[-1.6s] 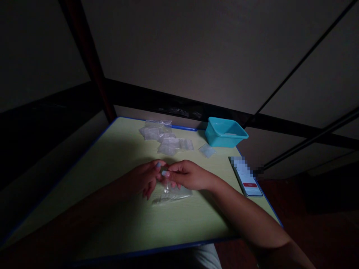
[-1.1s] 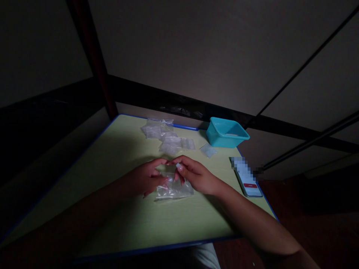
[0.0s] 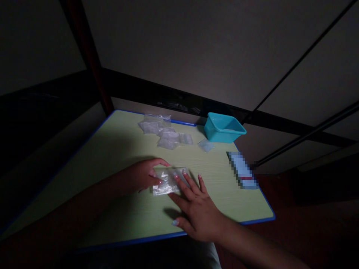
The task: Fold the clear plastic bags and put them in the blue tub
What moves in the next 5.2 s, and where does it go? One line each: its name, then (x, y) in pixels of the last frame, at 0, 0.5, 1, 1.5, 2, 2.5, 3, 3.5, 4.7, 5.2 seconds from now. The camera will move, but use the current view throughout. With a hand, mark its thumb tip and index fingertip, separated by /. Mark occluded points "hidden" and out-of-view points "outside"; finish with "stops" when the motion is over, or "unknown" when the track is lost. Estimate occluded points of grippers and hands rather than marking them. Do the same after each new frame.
clear plastic bag: (170, 182) (169, 182) (168, 181) (168, 182) (164, 177) (180, 182) (175, 181) (171, 174) (180, 180) (183, 182)
left hand: (163, 183)/(168, 169) (158, 184)/(166, 169) (157, 184)/(165, 167) (161, 163)/(159, 153) (193, 208)/(193, 179) (182, 195)/(181, 170) (174, 193)/(172, 171) (197, 199)/(196, 174) (188, 198)/(188, 176) (185, 198)/(186, 176)
right hand: (173, 226)/(169, 195) (177, 225)/(172, 197) (177, 218)/(175, 184) (175, 218)/(172, 185) (178, 215)/(173, 187) (174, 217)/(171, 187) (177, 211)/(180, 180) (181, 210)/(178, 181) (184, 203)/(182, 184) (183, 203)/(182, 183)

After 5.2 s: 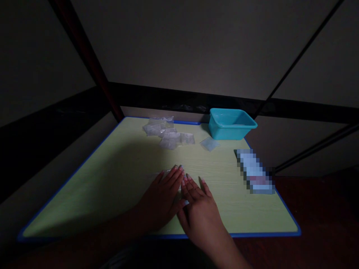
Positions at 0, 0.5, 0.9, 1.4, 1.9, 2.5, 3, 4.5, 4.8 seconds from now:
clear plastic bag: (181, 182) hidden hidden hidden (165, 175) (177, 180) (172, 178) (194, 176) (193, 176)
left hand: (182, 199)/(185, 176) (183, 199)/(186, 176) (183, 199)/(188, 175) (192, 212)/(193, 174) (193, 200)/(191, 174) (178, 191)/(181, 172) (163, 186)/(164, 167) (177, 200)/(187, 187) (178, 202)/(189, 187)
right hand: (178, 204)/(179, 184) (177, 204)/(178, 184) (179, 203)/(180, 182) (190, 196)/(191, 171) (183, 202)/(182, 175) (177, 200)/(184, 176) (175, 201)/(184, 175) (224, 167)/(221, 166) (221, 173)/(216, 176)

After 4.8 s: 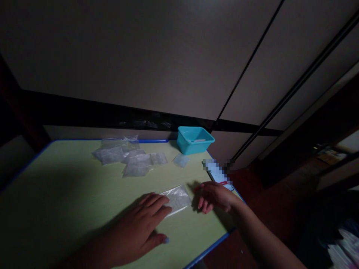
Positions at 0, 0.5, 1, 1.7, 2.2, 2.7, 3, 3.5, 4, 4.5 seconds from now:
clear plastic bag: (175, 200) (175, 199) (175, 200) (176, 200) (174, 202) (176, 199) (179, 196) (179, 196) stops
left hand: (164, 239)/(173, 215) (163, 239)/(173, 214) (163, 238)/(173, 214) (166, 240)/(174, 212) (164, 237)/(178, 211) (166, 236)/(178, 210) (171, 235)/(179, 209) stops
right hand: (199, 188)/(195, 192) (192, 189)/(190, 193) (190, 194)/(189, 196) (183, 190)/(188, 178) (182, 210)/(173, 190) (193, 181)/(189, 176) (198, 167)/(195, 169) (192, 167)/(189, 168) (191, 177)/(191, 177) (184, 189)/(186, 191)

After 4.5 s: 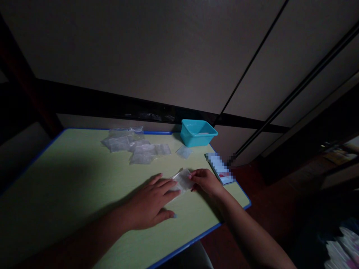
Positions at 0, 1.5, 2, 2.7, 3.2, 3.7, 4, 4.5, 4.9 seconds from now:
clear plastic bag: (182, 181) (179, 180) (179, 180) (175, 182) (173, 183) (168, 187) (167, 189) (166, 187) (168, 190)
left hand: (173, 216)/(182, 194) (175, 214)/(180, 195) (174, 215)/(179, 196) (175, 215)/(176, 199) (173, 213)/(175, 197) (169, 198)/(166, 189) (170, 199)/(165, 191) (164, 189)/(163, 182) (155, 195)/(167, 187)
right hand: (187, 177)/(188, 180) (181, 188)/(173, 173) (182, 187)/(176, 173) (175, 191)/(169, 173) (177, 194)/(171, 173) (177, 199)/(170, 175) (172, 198)/(168, 176) (169, 194)/(167, 176) (168, 195)/(165, 176)

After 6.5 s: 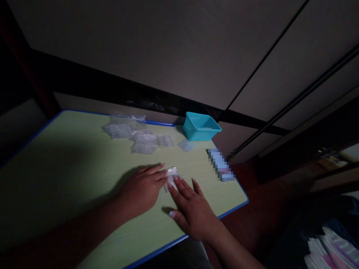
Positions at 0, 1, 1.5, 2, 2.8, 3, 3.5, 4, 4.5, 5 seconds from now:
left hand: (158, 184)/(170, 181) (171, 198)/(183, 181) (173, 200)/(182, 180) (176, 198)/(183, 177) (176, 196)/(183, 174) (170, 183)/(177, 161) (149, 163)/(159, 148) (149, 165)/(157, 146) (161, 173)/(165, 164) (167, 187)/(169, 176)

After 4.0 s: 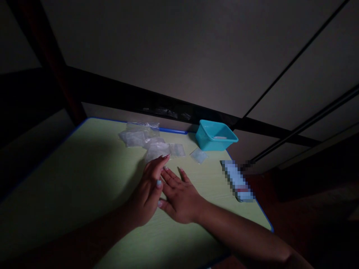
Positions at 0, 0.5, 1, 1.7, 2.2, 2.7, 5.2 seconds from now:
clear plastic bag: (181, 198) (179, 201) (182, 196) (180, 196) (180, 196) (180, 195) (233, 124)
left hand: (161, 181)/(170, 158) (173, 190)/(177, 179) (178, 202)/(180, 190) (176, 203)/(176, 187) (175, 202)/(176, 188) (177, 199)/(178, 188) (195, 159)/(201, 149)
right hand: (156, 205)/(155, 178) (180, 177)/(173, 163) (190, 177)/(189, 183) (184, 182)/(186, 185) (184, 179)/(187, 183) (183, 192)/(187, 192) (235, 116)/(233, 124)

